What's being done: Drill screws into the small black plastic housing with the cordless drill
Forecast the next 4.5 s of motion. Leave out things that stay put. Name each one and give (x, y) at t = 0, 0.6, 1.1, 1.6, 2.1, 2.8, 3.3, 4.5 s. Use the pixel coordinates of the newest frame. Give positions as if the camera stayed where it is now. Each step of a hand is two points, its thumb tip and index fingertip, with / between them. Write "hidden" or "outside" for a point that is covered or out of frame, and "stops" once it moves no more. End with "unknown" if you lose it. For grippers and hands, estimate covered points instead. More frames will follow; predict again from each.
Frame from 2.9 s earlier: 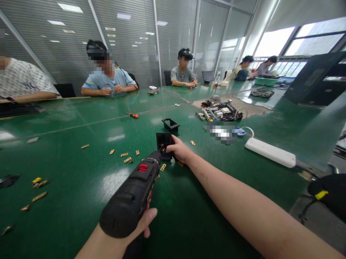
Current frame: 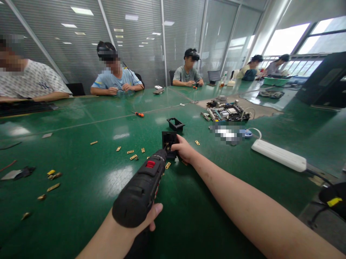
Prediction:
left hand: (158, 203)/(154, 193) (158, 203)/(156, 195) (158, 204)/(154, 195) (158, 202)/(154, 197) stops

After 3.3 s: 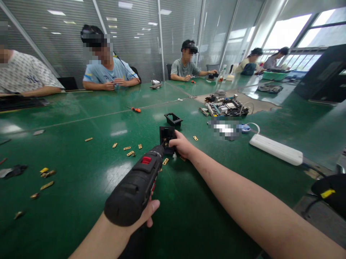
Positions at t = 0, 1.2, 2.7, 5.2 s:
left hand: (157, 201)/(152, 197) (156, 200)/(152, 196) (158, 200)/(151, 211) (156, 200)/(154, 208)

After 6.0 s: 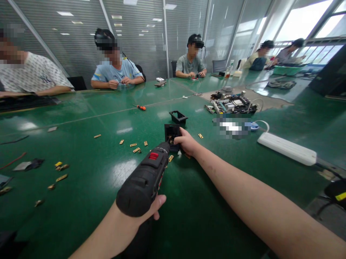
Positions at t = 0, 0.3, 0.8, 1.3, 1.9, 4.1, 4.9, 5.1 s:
right hand: (174, 141)/(170, 131) (174, 141)/(171, 132) (174, 141)/(171, 131) (174, 141)/(171, 132) (174, 141)/(171, 132) (174, 140)/(170, 131) (165, 149)/(169, 124) (164, 150)/(169, 122)

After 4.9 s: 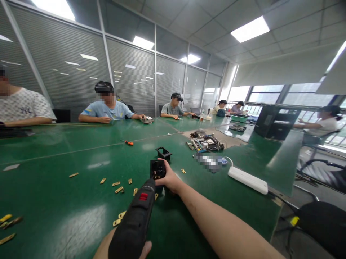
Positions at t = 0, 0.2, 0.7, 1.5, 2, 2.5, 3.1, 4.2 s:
small black plastic housing with brass terminals: (157, 171) (156, 171) (155, 170) (156, 170) (155, 172) (154, 172) (150, 178) (154, 174)
right hand: (153, 187)/(158, 161) (152, 189)/(158, 159) (153, 189)/(156, 162) (155, 187)/(156, 168) (156, 186)/(156, 169) (155, 185)/(154, 168) (155, 181)/(152, 173) (161, 180)/(160, 170)

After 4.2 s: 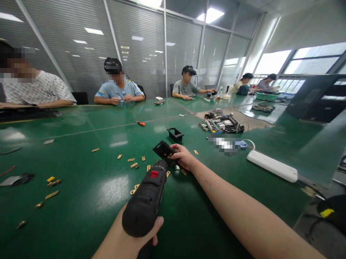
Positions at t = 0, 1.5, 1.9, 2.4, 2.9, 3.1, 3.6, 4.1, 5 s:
black cordless drill: (146, 197) (146, 200) (148, 199) (150, 198) (151, 194) (145, 190) (156, 182) (147, 184) (147, 186)
small black plastic housing with brass terminals: (164, 153) (169, 150) (169, 149) (170, 149) (170, 149) (170, 149) (176, 146) stops
left hand: (161, 215)/(152, 208) (162, 217)/(154, 200) (167, 215)/(156, 216) (166, 216)/(156, 222) (168, 204)/(162, 201) (166, 199)/(161, 195) (177, 190)/(167, 204) (168, 196)/(162, 199) (166, 200)/(161, 188)
right hand: (171, 158)/(170, 149) (163, 164)/(166, 147) (165, 162)/(167, 150) (166, 161)/(168, 150) (166, 159)/(168, 149) (166, 159)/(168, 148) (170, 154)/(173, 146) stops

